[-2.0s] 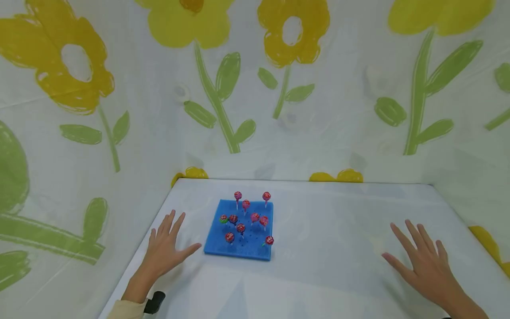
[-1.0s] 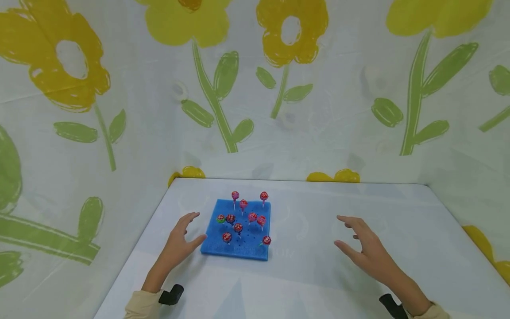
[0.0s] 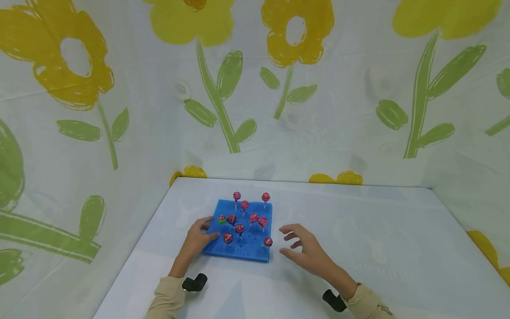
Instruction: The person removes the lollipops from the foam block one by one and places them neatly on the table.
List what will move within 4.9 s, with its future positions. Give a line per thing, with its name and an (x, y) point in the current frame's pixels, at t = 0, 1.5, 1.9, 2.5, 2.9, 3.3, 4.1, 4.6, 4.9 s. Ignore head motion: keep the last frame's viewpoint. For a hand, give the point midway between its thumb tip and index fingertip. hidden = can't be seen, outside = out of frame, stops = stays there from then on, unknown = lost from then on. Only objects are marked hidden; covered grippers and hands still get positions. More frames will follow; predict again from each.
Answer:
dark purple lollipop with green stick: (268, 242) (262, 236) (270, 227) (280, 214) (286, 207) (289, 204) stops
right hand: (278, 241) (259, 236) (266, 227) (276, 215) (282, 207) (285, 202) (287, 199) (288, 204) (288, 206)

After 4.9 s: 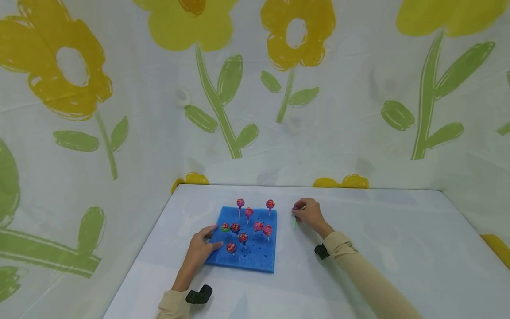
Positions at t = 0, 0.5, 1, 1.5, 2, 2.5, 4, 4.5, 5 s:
pink-red lollipop with white stick: (270, 205) (270, 205) (270, 205) (270, 205) (270, 205) (270, 205) (273, 197) (285, 195) (295, 195)
right hand: (292, 211) (294, 209) (297, 204) (295, 203) (284, 203) (272, 204) (269, 197) (281, 194) (291, 194)

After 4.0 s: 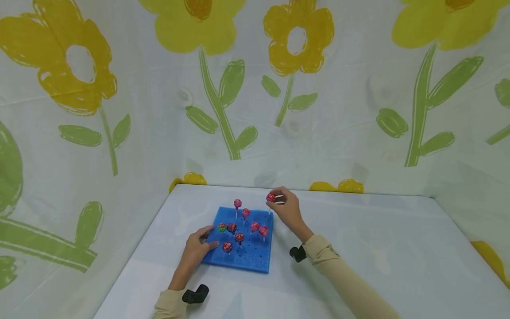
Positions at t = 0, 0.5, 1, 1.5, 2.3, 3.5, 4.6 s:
pink-red lollipop with white stick: (271, 198) (282, 196) (292, 197) (299, 200) (304, 208) (305, 212) (306, 214)
right hand: (267, 198) (278, 195) (288, 195) (295, 198) (301, 207) (302, 213) (308, 208)

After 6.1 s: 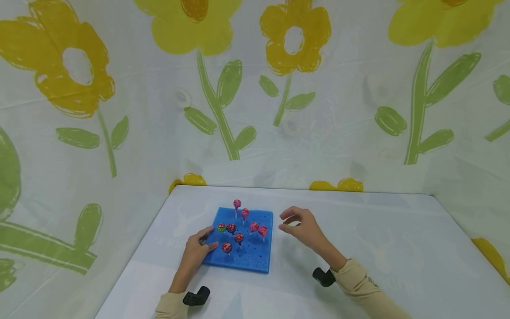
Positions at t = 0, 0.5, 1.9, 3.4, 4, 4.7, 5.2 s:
pink lollipop with white stick: (263, 231) (263, 231) (262, 230) (284, 213) (297, 209) (312, 207) (318, 208)
right hand: (278, 223) (265, 229) (259, 231) (281, 213) (294, 209) (308, 206) (315, 206)

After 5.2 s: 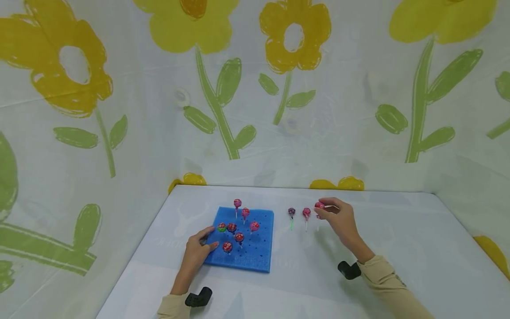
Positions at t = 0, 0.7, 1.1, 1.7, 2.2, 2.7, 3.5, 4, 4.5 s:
right hand: (316, 205) (317, 206) (319, 208) (319, 212) (317, 213) (319, 213) (320, 216) (319, 214) (320, 206)

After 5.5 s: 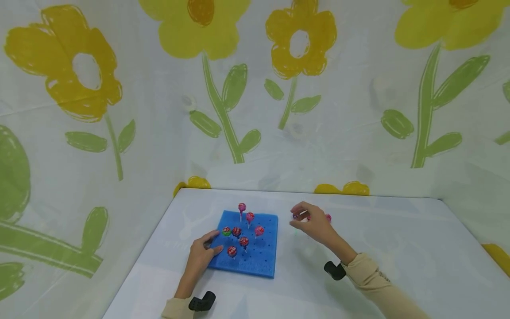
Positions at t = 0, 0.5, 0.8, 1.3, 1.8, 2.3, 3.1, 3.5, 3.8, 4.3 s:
pink lollipop with white stick: (260, 231) (260, 231) (260, 231) (256, 232) (252, 229) (253, 228) (271, 214) (290, 206) (300, 203) (315, 200)
right hand: (289, 218) (270, 226) (262, 229) (255, 231) (249, 231) (250, 230) (268, 213) (286, 206) (297, 201) (312, 199)

